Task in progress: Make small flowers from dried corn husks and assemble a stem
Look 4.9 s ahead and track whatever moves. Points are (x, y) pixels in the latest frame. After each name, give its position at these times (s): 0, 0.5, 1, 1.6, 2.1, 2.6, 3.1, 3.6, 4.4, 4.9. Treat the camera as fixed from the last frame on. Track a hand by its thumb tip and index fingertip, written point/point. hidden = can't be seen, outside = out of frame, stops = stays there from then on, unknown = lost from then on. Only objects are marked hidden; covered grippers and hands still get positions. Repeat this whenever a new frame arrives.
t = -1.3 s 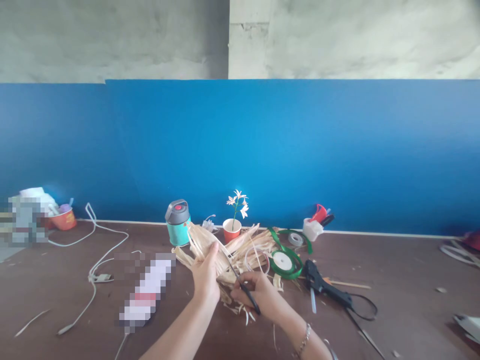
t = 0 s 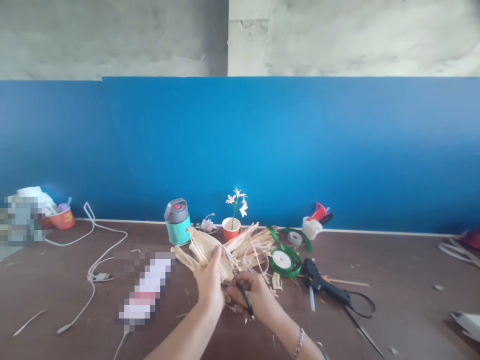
black-handled scissors: (239, 283) (237, 280) (255, 266) (253, 270) (239, 280) (240, 278) stops
broad dried corn husk: (207, 248) (206, 246) (216, 249) (214, 246) (210, 247) (211, 248) (212, 248) (212, 247) stops
right hand: (223, 291)/(232, 291) (225, 291)/(231, 293) (239, 269)/(243, 261) (243, 274)/(246, 267) (227, 289)/(228, 286) (226, 287)/(230, 286) (226, 285)/(231, 287) (226, 286)/(231, 288) (228, 285)/(235, 290) (230, 287)/(236, 290)

